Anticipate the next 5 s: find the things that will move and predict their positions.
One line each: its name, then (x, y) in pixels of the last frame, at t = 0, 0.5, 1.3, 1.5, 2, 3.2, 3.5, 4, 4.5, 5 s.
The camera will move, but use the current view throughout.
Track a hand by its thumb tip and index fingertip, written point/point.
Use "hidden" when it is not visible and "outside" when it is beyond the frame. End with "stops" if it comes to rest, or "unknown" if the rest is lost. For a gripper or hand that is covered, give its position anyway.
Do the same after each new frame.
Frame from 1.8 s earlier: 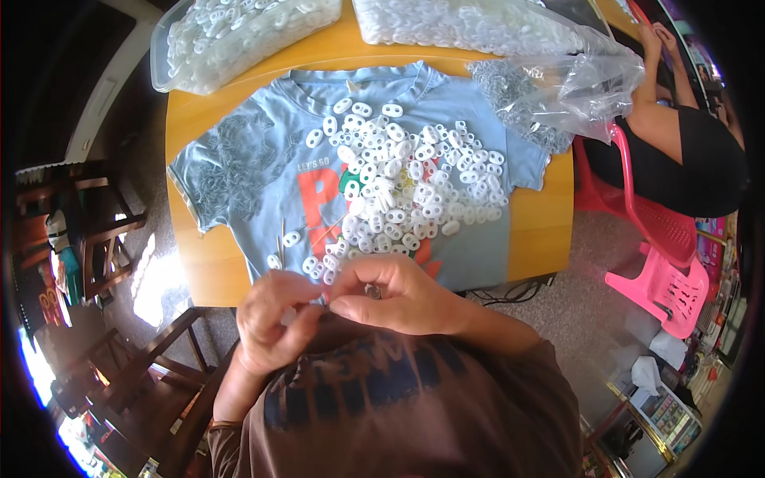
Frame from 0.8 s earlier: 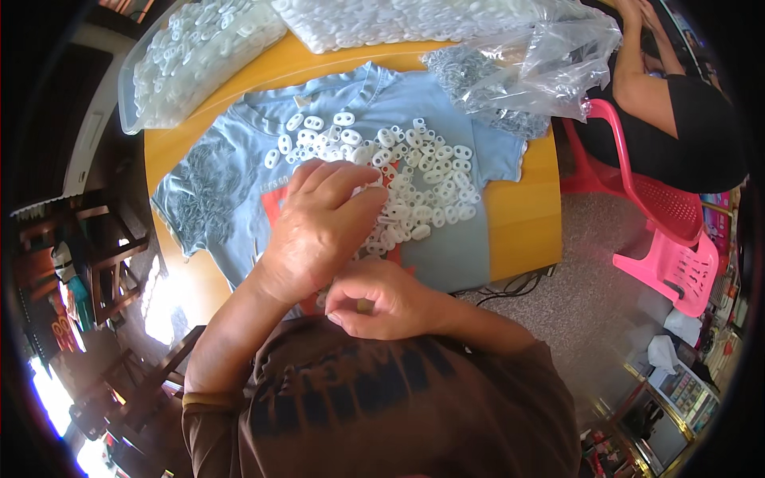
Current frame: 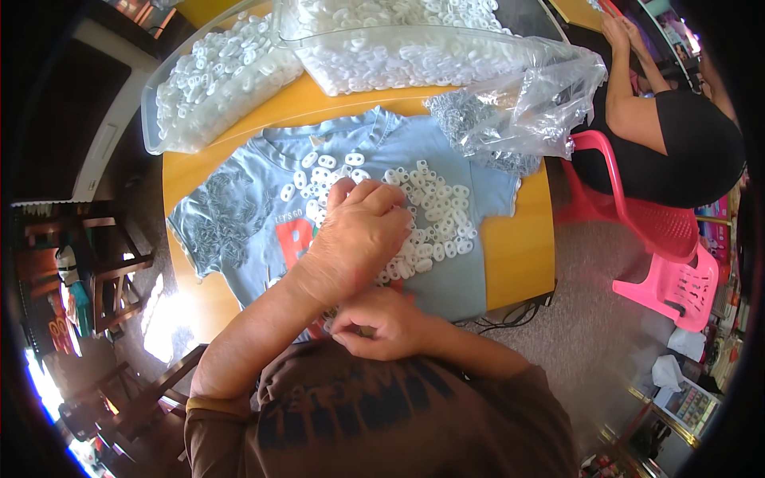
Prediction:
small white plastic cord-lock insert: hidden hidden (328, 249) (282, 275) (284, 311) (281, 315) (288, 313) (290, 307) (295, 308) (292, 316)
small metal spring: hidden hidden (336, 328) (341, 331) (304, 291) (294, 313) (293, 311) (297, 305) (296, 311) (299, 317)
left hand: (395, 233)/(404, 220) (400, 237)/(405, 225) (320, 258)/(315, 251) (276, 283)/(264, 274) (276, 318)/(271, 307) (278, 329)/(272, 312) (285, 324)/(275, 314) (290, 317)/(278, 308) (296, 321)/(283, 314) (293, 333)/(282, 314)
right hand: (344, 336)/(344, 332) (343, 338)/(340, 331) (346, 331)/(347, 327) (355, 330)/(351, 329) (311, 287)/(311, 282) (298, 314)/(298, 309) (299, 312)/(301, 307) (302, 312)/(303, 306) (302, 308)/(290, 302) (302, 320)/(291, 312)

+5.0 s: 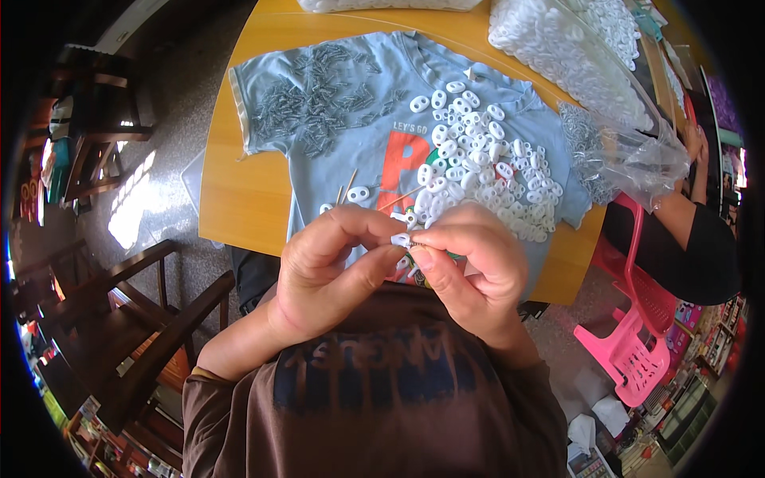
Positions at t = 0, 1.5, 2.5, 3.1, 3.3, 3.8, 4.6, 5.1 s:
small white plastic cord-lock insert: (402, 240) (339, 212) (378, 207) (384, 210) (385, 212) (391, 213) (396, 225) (407, 232)
white oval two-hole cord-lock shell: hidden (419, 117) (420, 201) (421, 208) (420, 207) (406, 207) (409, 216) (415, 222)
small metal spring: (417, 244) (352, 214) (396, 208) (401, 213) (403, 214) hidden hidden hidden
left hand: (391, 261)/(392, 234) (338, 227)/(331, 208) (375, 229)/(375, 195) (378, 230)/(381, 197) (379, 233)/(382, 200) (389, 237)/(387, 204) (390, 248)/(392, 192) (387, 257)/(397, 200)
right hand: (417, 248)/(423, 235) (417, 130)/(429, 120) (439, 211)/(417, 175) (431, 208)/(408, 185) (428, 208)/(410, 183) (412, 213)/(401, 180) (419, 224)/(415, 199) (410, 237)/(411, 202)

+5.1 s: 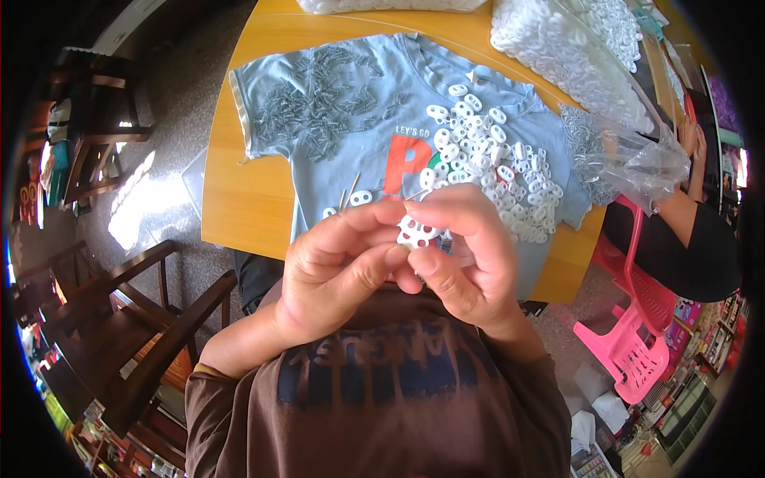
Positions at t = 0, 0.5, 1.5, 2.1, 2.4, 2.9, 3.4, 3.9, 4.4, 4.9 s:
small white plastic cord-lock insert: (411, 238) (419, 256) hidden hidden hidden hidden hidden hidden hidden hidden
white oval two-hole cord-lock shell: (418, 228) (423, 247) (393, 242) hidden hidden hidden hidden hidden hidden hidden
left hand: (391, 263)/(401, 206) (403, 276)/(411, 224) (385, 255)/(383, 232) (165, 230)/(138, 221) (324, 204)/(332, 189) (371, 190)/(374, 183) (376, 183)/(378, 178) (392, 111)/(389, 95) (377, 101)/(376, 96) (363, 110)/(360, 108)
right hand: (414, 243)/(415, 209) (414, 272)/(415, 224) (391, 265)/(385, 228) (439, 204)/(437, 185) (490, 208)/(494, 193) (489, 211)/(493, 197) (460, 216)/(462, 200) (466, 217)/(469, 201) (459, 214)/(471, 201) (428, 193)/(435, 182)

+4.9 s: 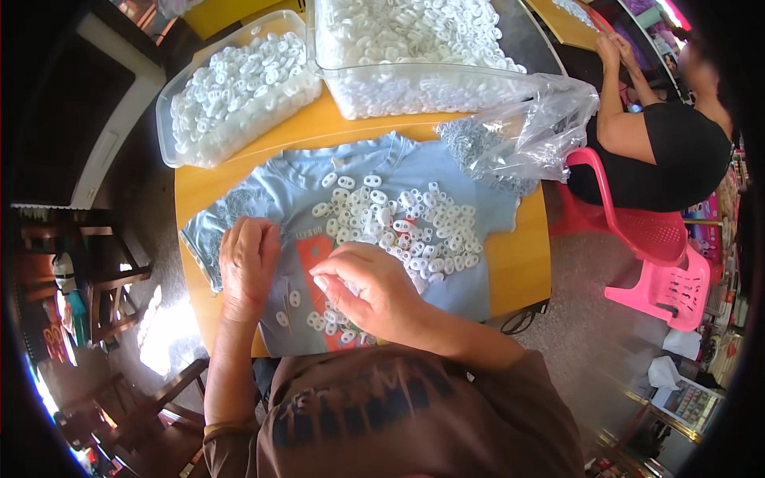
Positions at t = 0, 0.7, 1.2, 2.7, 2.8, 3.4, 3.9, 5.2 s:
small metal spring: hidden (316, 297) (332, 305) (436, 267) (436, 268) (431, 265) (377, 300) (362, 307)
left hand: (271, 230)/(267, 231) (304, 294)/(311, 308) (312, 296)/(325, 310) (355, 302)/(368, 282) (354, 302)/(366, 283) (378, 281)/(387, 265) (361, 314)/(366, 295) (352, 316)/(349, 308)
right hand: (326, 280)/(323, 271) (329, 302)/(329, 294) (340, 313)/(333, 294) (443, 276)/(443, 267) (443, 274)/(443, 265) (434, 273)/(435, 264) (388, 302)/(384, 295) (370, 311)/(370, 307)

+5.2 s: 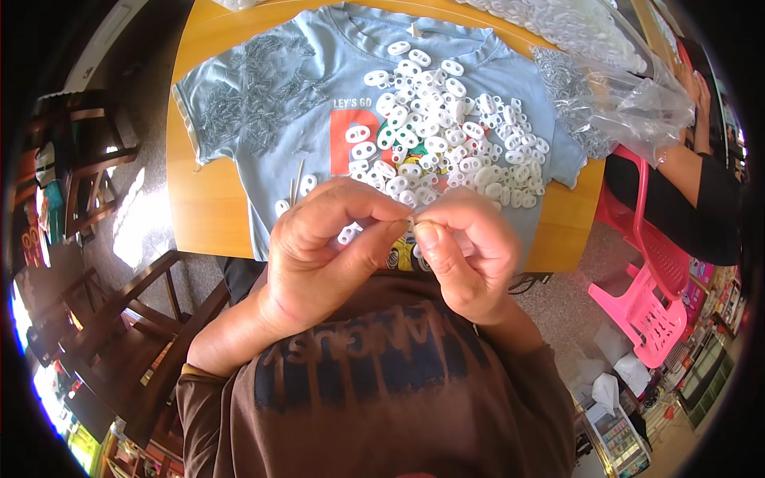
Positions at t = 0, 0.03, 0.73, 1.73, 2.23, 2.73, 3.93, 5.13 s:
small metal spring: (412, 221) (412, 220) (377, 206) (304, 197) (325, 212) hidden hidden hidden
small white plastic cord-lock insert: (408, 220) (407, 219) (364, 204) (292, 198) (310, 211) (324, 215) (338, 251) (346, 245)
white oval two-hole cord-lock shell: hidden hidden hidden (359, 145) (344, 189) (341, 214) (339, 237) (348, 234)
left hand: (392, 230)/(398, 218) (391, 230)/(397, 218) (349, 215)/(354, 194) (275, 207)/(282, 188) (293, 229)/(297, 201) (306, 234)/(303, 209) (321, 265)/(314, 196) (337, 276)/(332, 219)
right hand: (421, 230)/(424, 223) (420, 229)/(423, 223) (383, 214)/(385, 198) (360, 144)/(352, 131) (366, 178)/(329, 161) (356, 217)/(338, 186) (332, 269)/(308, 201) (352, 273)/(348, 220)

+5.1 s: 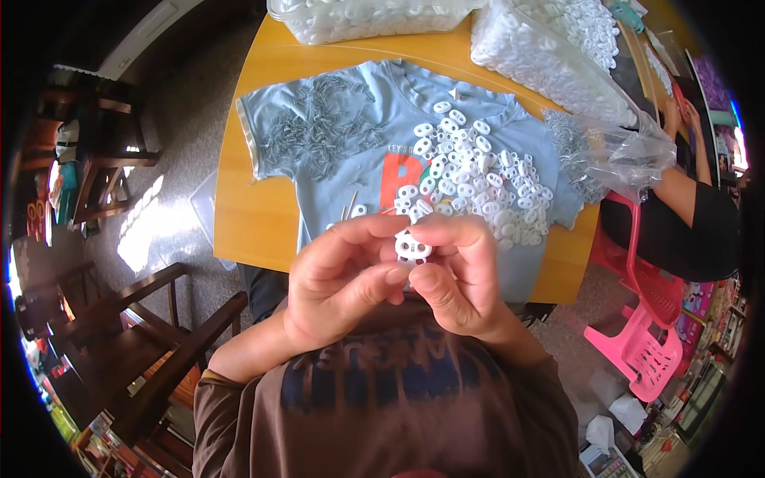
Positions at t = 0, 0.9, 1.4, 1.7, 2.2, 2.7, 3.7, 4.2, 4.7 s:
white oval two-hole cord-lock shell: (414, 245) (421, 269) (406, 275) (403, 271) (170, 238) hidden hidden hidden hidden
left hand: (398, 279)/(401, 233) (417, 289)/(413, 247) (406, 288)/(403, 252) (392, 284)/(392, 254) (177, 243)/(166, 237) (161, 273)/(170, 270) (227, 313)/(226, 310) (282, 347)/(273, 344) (338, 226)/(342, 209)
right hand: (413, 276)/(417, 234) (418, 284)/(424, 251) (406, 286)/(410, 259) (394, 290)/(396, 254) (356, 279)/(346, 260) (334, 314)/(327, 302) (335, 318)/(333, 309) (348, 319)/(346, 310) (347, 320)/(342, 312)

